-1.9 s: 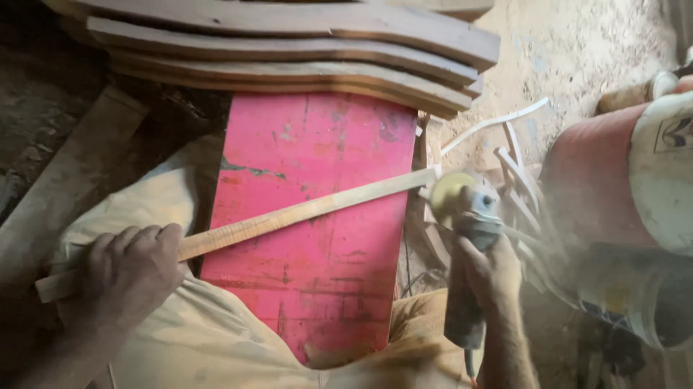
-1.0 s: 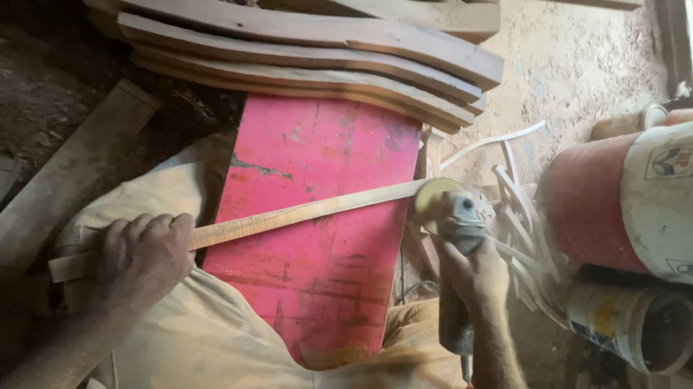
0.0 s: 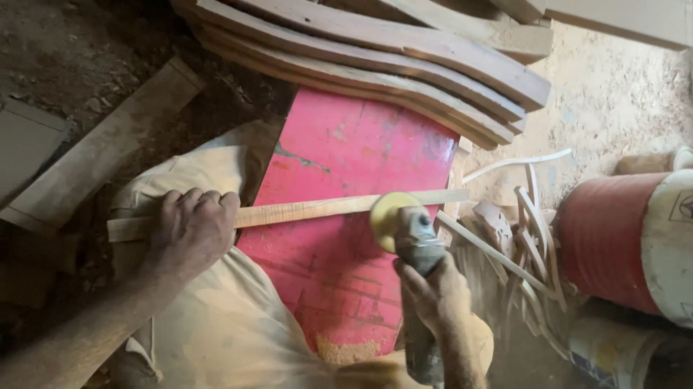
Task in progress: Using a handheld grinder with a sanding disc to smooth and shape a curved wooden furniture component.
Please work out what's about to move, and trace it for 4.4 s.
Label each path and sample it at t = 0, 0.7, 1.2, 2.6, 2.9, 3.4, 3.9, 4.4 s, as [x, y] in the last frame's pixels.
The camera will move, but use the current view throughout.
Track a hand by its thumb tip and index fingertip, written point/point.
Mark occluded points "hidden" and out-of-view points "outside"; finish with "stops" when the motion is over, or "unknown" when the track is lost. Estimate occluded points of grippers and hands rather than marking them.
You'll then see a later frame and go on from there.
angle grinder with yellow sanding disc: [419, 268] [419, 260] [454, 252] [391, 277] [431, 268] [404, 265] [476, 251] [472, 292]
slim curved wooden slat: [292, 210] [291, 207] [294, 202] [303, 207] [303, 206] [307, 205] [306, 201] [326, 175]
left hand: [223, 212]/[221, 217] [223, 207]/[220, 212] [226, 211]/[223, 205] [218, 215]/[216, 210] [217, 219]/[218, 211] [210, 215]/[212, 211] [230, 225]/[217, 203] [242, 168]/[245, 162]
right hand: [397, 265]/[424, 254] [398, 258]/[425, 253] [440, 248]/[463, 247] [372, 280]/[390, 261] [411, 263]/[425, 258] [383, 264]/[398, 248] [460, 241]/[479, 242] [461, 288]/[465, 280]

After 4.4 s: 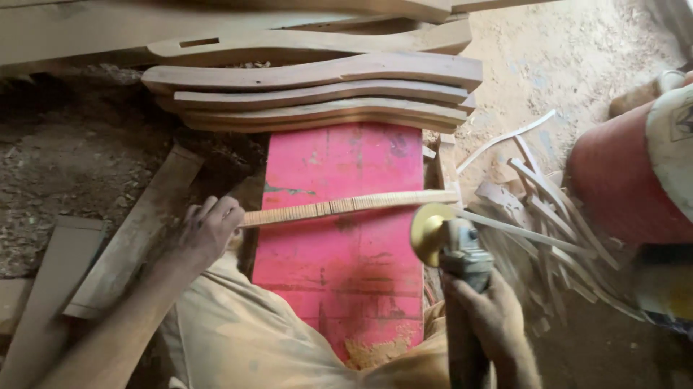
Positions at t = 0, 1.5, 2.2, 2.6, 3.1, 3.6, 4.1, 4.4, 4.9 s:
angle grinder with yellow sanding disc: [465, 279] [503, 277] [446, 262] [474, 256] [490, 257] [489, 253] [481, 259] [453, 260] [457, 252]
left hand: [234, 226]/[235, 220] [314, 223]/[318, 200] [351, 217]/[341, 199] stops
right hand: [451, 278]/[457, 269] [493, 267]/[492, 268] [435, 261]/[454, 255] [463, 250]/[476, 249] [478, 247]/[482, 247] [479, 247]/[482, 248] [470, 254]/[479, 254] [446, 262]/[459, 255] [448, 249]/[462, 246]

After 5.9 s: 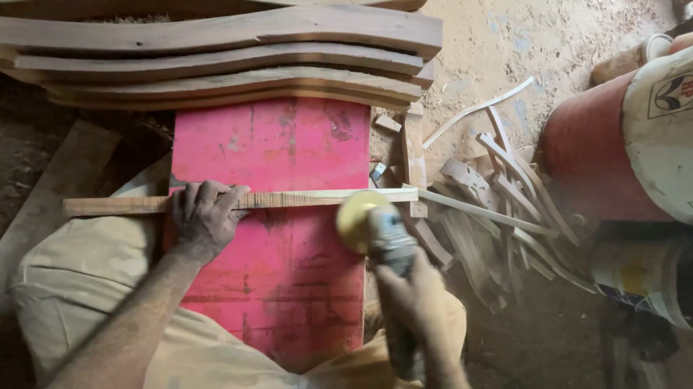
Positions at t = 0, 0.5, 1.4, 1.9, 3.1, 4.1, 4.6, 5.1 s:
angle grinder with yellow sanding disc: [393, 265] [400, 268] [430, 265] [393, 264] [439, 266] [391, 275] [270, 278] [340, 275]
left hand: [239, 205]/[245, 190] [242, 210]/[247, 191] [240, 211]/[250, 196] [236, 208]/[247, 194] [235, 206]/[247, 198] [203, 226]/[199, 185] [182, 217]/[198, 196] [179, 214]/[199, 192]
right hand: [381, 265]/[401, 254] [383, 267]/[406, 257] [412, 256]/[420, 253] [377, 267]/[401, 254] [429, 252]/[433, 248] [376, 268]/[390, 259] [243, 290]/[292, 269] [313, 274]/[353, 264]

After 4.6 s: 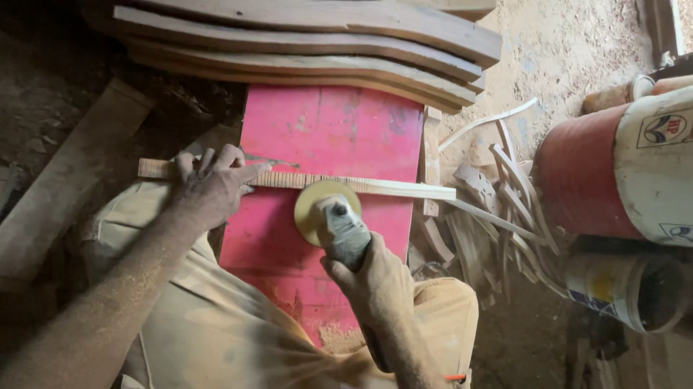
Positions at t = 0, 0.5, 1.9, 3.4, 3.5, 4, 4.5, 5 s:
angle grinder with yellow sanding disc: [349, 255] [409, 257] [409, 254] [489, 291] [489, 291] [523, 357] [508, 357] [440, 310]
slim curved wooden slat: [297, 180] [296, 180] [294, 183] [311, 176] [304, 167] outside [320, 165] [308, 201]
left hand: [247, 191]/[265, 172] [243, 188]/[264, 169] [246, 189]/[265, 174] [336, 195]/[338, 153] [356, 185]/[356, 158] outside [303, 164]/[300, 161] [274, 222]/[272, 196]
right hand: [328, 263]/[366, 248] [388, 254]/[416, 249] [395, 253]/[412, 245] [503, 276]/[483, 276] [505, 279]/[478, 281] [551, 350]/[506, 342] [514, 359]/[491, 349] [428, 318]/[430, 291]

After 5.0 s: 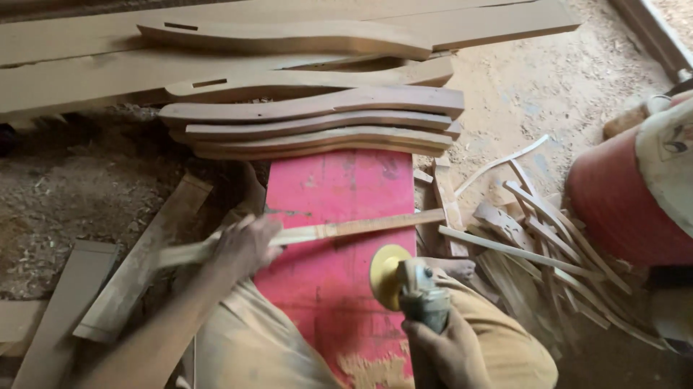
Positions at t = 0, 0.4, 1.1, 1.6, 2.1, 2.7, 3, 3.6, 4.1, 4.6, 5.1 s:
angle grinder with yellow sanding disc: [423, 316] [367, 284] [424, 263] [449, 265] [388, 280] [427, 251] [431, 249] [440, 245] [454, 246] [469, 240] [442, 252]
slim curved wooden slat: [306, 233] [297, 241] [288, 247] [282, 243] [288, 238] [283, 251] stops
left hand: [280, 253]/[277, 232] [263, 251]/[258, 245] [255, 249]/[252, 250] [258, 254]/[255, 244] [253, 253]/[241, 248] [242, 264]/[236, 257] [241, 277]/[234, 254] [240, 275]/[233, 255] [236, 272]/[231, 257] [238, 272]/[232, 258] [239, 274]/[229, 265]
right hand: [410, 322]/[414, 301] [350, 294]/[363, 273] [406, 261]/[430, 254] [439, 263]/[440, 252] [376, 286]/[380, 269] [410, 252]/[431, 245] [419, 252]/[437, 241] [428, 249]/[452, 241] [439, 244]/[462, 241] [453, 233]/[471, 236] [428, 255]/[448, 246]

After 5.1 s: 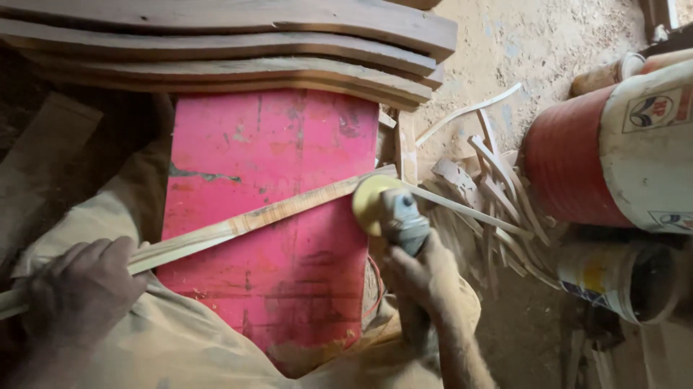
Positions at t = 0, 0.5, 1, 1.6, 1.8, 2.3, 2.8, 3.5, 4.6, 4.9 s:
angle grinder with yellow sanding disc: [408, 246] [370, 254] [407, 242] [426, 240] [371, 252] [419, 242] [335, 283] [289, 310] [356, 271] [298, 304]
slim curved wooden slat: [211, 234] [213, 235] [210, 241] [211, 240] [211, 236] [210, 241] [203, 241] [197, 243] [205, 244] [207, 243]
left hand: [140, 268]/[123, 259] [136, 261]/[125, 254] [140, 276]/[129, 256] [139, 271]/[124, 261] [144, 281]/[123, 265] [140, 278]/[123, 268] [135, 261]/[116, 271] [124, 264]/[117, 270] [149, 260]/[133, 272] [144, 258]/[137, 271]
right hand: [393, 251]/[415, 237] [349, 264]/[375, 222] [391, 247]/[414, 233] [409, 238]/[436, 231] [352, 264]/[381, 221] [399, 239]/[427, 233] [311, 298]/[337, 271] [266, 331]/[292, 276] [334, 272]/[344, 243] [281, 323]/[311, 283]

